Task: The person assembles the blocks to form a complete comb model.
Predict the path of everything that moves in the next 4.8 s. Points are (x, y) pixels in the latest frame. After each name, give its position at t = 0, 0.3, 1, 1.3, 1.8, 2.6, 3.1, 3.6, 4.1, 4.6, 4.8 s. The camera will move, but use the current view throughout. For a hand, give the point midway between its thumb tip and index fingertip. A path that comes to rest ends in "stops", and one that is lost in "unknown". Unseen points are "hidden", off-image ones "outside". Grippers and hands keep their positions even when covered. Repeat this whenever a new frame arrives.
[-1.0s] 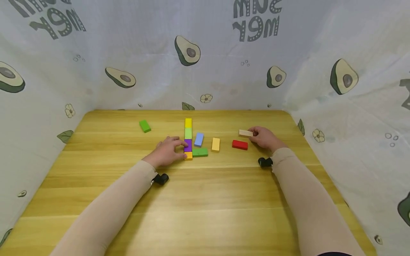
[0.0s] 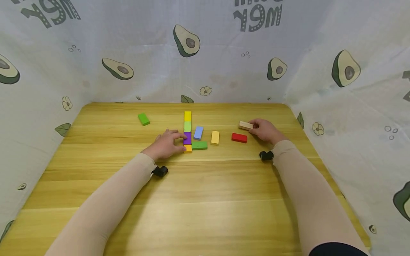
natural wood block: (246, 126) (246, 125) (222, 130) (205, 149) (196, 162) (190, 166) (189, 167) (187, 166) (189, 165) stops
right hand: (257, 127) (256, 127) (233, 133) (217, 151) (205, 163) (198, 170) (196, 169) (195, 167) (196, 167) stops

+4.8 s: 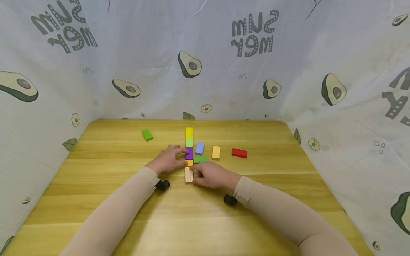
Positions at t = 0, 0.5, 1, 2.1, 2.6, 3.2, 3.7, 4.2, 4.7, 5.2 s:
right hand: (198, 177) (197, 176) (197, 176) (196, 175) (197, 173) (208, 160) (207, 161) (206, 162) (209, 164) (211, 167)

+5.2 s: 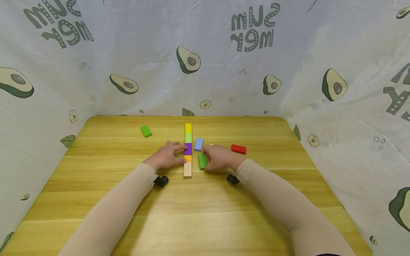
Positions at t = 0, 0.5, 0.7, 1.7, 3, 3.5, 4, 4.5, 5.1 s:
green block: (202, 162) (196, 173) (193, 179) (189, 185) stops
right hand: (211, 164) (205, 175) (202, 181) (198, 188) (196, 187) (196, 187) (196, 187) (200, 170) (212, 150)

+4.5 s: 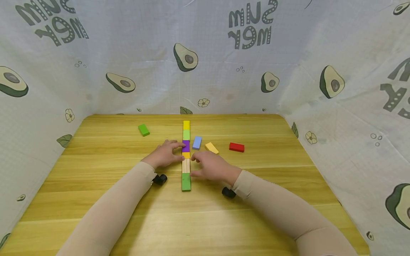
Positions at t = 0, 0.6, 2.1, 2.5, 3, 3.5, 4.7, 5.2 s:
pale yellow block: (212, 149) (212, 149) (212, 142) (208, 129) (201, 123) (197, 124) stops
right hand: (198, 169) (211, 149) (221, 142) (217, 130) (212, 123) (208, 123) stops

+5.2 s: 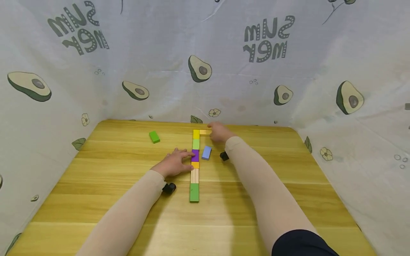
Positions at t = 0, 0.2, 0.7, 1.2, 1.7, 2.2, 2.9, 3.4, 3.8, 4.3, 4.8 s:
red block: (250, 159) (250, 159) (250, 159) (247, 158) (247, 158) (247, 158) (247, 159) (247, 159) (246, 158) (236, 148) (219, 139)
right hand: (217, 130) (222, 131) (244, 147) (252, 159) (253, 161) (253, 161) (253, 161) (253, 161) (253, 160) (243, 149) (226, 140)

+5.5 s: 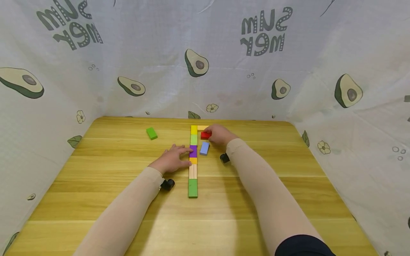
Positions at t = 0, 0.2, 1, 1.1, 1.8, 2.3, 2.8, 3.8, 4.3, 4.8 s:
right hand: (214, 136) (213, 136) (211, 137) (211, 137) (212, 136) (212, 141) (214, 146) (212, 148) stops

